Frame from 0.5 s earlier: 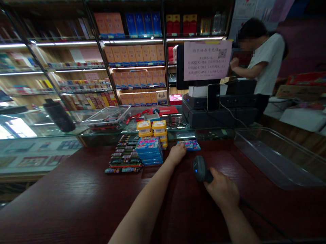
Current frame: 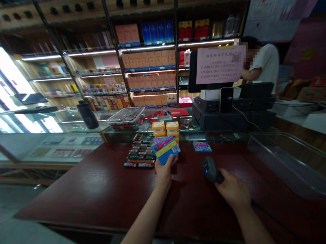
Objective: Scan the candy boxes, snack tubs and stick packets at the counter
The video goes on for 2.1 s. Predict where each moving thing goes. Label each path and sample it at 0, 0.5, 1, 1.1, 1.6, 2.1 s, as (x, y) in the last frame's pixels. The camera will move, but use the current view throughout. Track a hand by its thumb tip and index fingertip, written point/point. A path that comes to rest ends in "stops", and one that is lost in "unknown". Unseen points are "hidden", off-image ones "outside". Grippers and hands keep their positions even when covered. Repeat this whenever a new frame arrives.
blue candy box: (167, 150) (164, 152) (166, 152) (169, 153) (164, 137) (163, 142)
left hand: (173, 154)/(169, 152) (171, 158)/(168, 153) (172, 158)/(169, 155) (174, 159)/(170, 156) (160, 142)/(163, 137) (161, 147)/(165, 142)
right hand: (217, 178)/(217, 174) (203, 187)/(203, 176) (207, 185)/(205, 176) (212, 181)/(211, 174) (220, 180)/(218, 173) (220, 180)/(218, 175)

